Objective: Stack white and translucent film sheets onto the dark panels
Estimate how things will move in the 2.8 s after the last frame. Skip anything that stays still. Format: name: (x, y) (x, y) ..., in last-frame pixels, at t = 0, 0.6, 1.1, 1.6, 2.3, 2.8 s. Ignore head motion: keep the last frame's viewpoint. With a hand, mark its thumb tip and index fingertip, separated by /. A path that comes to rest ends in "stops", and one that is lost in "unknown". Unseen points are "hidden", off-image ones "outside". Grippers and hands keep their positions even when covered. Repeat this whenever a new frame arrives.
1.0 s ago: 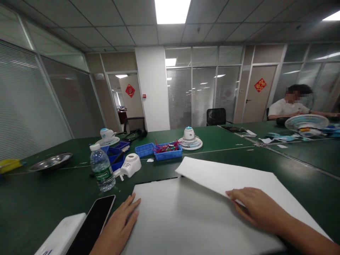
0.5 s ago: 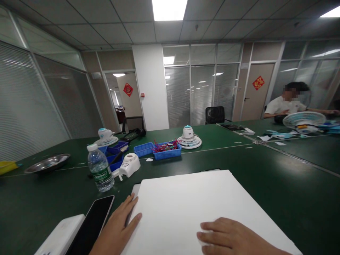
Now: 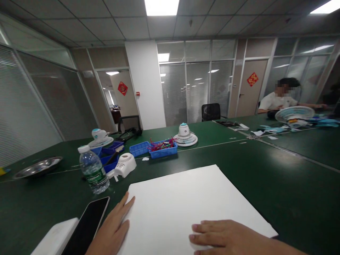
white film sheet: (189, 211) (185, 211) (187, 206) (181, 200) (213, 181) hidden
dark flat panel: hidden hidden hidden (186, 203) (217, 189) (252, 171)
left hand: (127, 217)/(133, 198) (134, 218)/(132, 200) (117, 222)/(131, 203) (130, 220)/(135, 201) (126, 217)/(125, 197) (123, 216)/(124, 199)
right hand: outside (210, 251)/(201, 241) unknown

